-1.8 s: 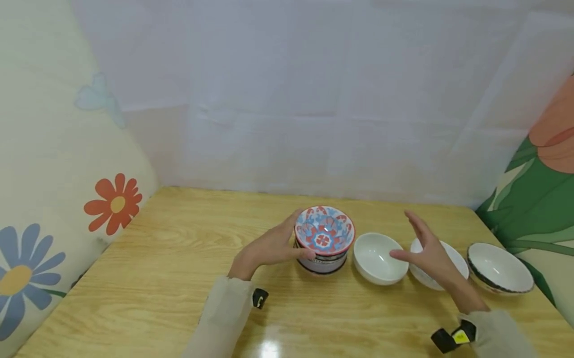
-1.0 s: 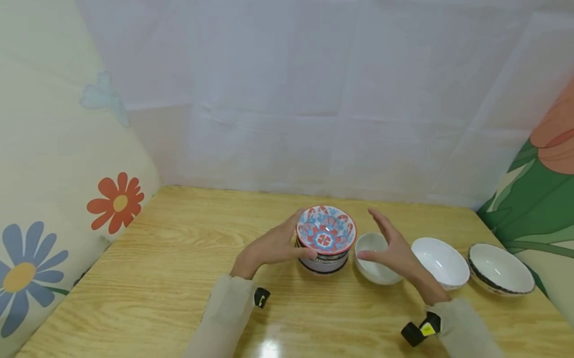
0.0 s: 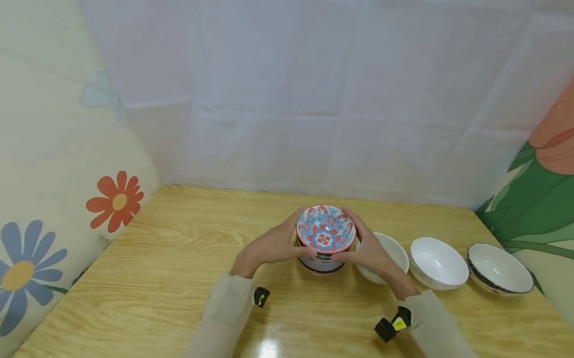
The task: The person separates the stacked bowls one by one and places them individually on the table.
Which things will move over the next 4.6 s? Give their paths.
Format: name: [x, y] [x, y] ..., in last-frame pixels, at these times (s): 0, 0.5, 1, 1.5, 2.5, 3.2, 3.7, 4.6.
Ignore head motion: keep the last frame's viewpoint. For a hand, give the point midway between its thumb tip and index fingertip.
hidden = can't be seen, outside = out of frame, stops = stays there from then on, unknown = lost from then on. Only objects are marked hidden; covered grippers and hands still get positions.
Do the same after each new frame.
red and blue floral bowl: [326, 230] [326, 230] [325, 231] [327, 229] [345, 239] [337, 289] [328, 309] [324, 316]
left hand: [305, 227] [303, 230] [300, 233] [299, 233] [299, 235] stops
right hand: [326, 230] [324, 231] [323, 232] [327, 229] [347, 239] [342, 289] [331, 304] [326, 308]

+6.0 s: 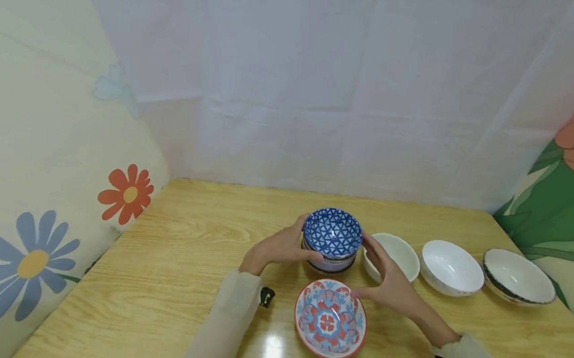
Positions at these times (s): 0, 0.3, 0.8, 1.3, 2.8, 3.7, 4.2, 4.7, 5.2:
blue triangle-patterned bowl: [332, 233] [332, 233] [337, 233] [337, 232] [347, 228] [374, 254] [389, 274] [397, 292] [402, 307]
right hand: [346, 258] [341, 244] [333, 232] [330, 234] [343, 229] [369, 254] [385, 276] [394, 291] [400, 303]

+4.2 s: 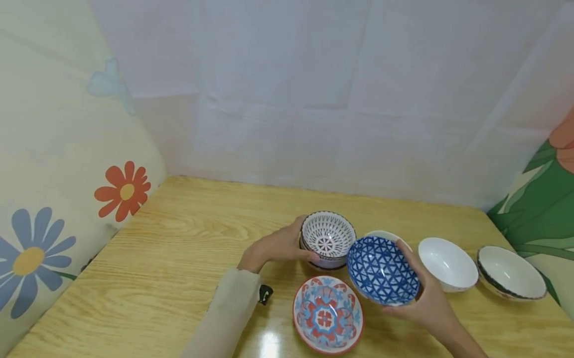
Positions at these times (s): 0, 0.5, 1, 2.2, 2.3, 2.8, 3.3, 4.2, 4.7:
blue triangle-patterned bowl: [383, 271] [391, 289] [397, 304] [406, 320] [407, 319] [408, 319] [408, 318] [397, 313] [397, 313]
right hand: [380, 273] [389, 289] [395, 300] [406, 309] [406, 308] [406, 309] [406, 311] [414, 291] [396, 266]

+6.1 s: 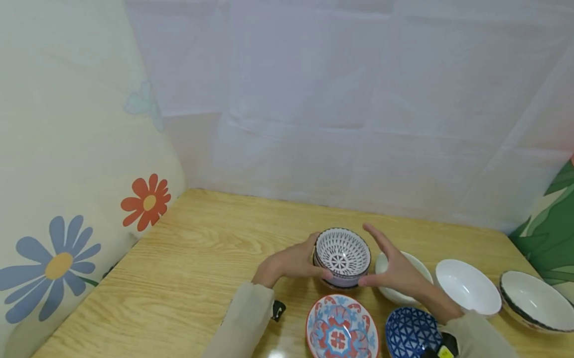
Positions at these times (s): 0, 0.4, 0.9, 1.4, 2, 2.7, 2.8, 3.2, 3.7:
white bowl with black dash pattern: [343, 253] [343, 253] [342, 253] [343, 253] [343, 253] [353, 246] [356, 246] [371, 247] [393, 255]
right hand: [349, 250] [343, 255] [340, 255] [338, 254] [339, 251] [350, 245] [352, 245] [367, 246] [390, 254]

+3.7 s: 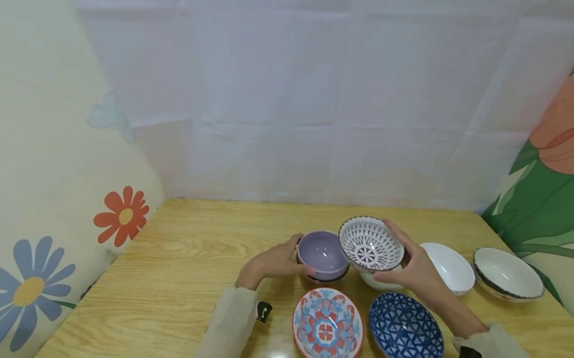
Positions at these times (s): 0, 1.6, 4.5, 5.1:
white bowl with black dash pattern: [371, 245] [457, 308] [458, 332] [458, 332]
right hand: [369, 244] [461, 308] unknown

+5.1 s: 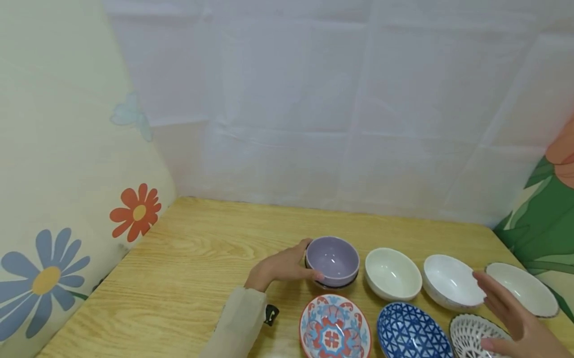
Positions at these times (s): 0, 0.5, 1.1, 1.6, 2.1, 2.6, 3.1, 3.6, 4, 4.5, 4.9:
purple bowl: [332, 261] [332, 261] [332, 261] [332, 261] [332, 261] [333, 261] [331, 260] [330, 260] [333, 255] [337, 251] [355, 240]
right hand: [463, 293] [422, 277] [381, 259] [352, 253] [340, 255] [333, 256] [329, 261] [328, 260] [329, 253] [334, 249] [352, 240]

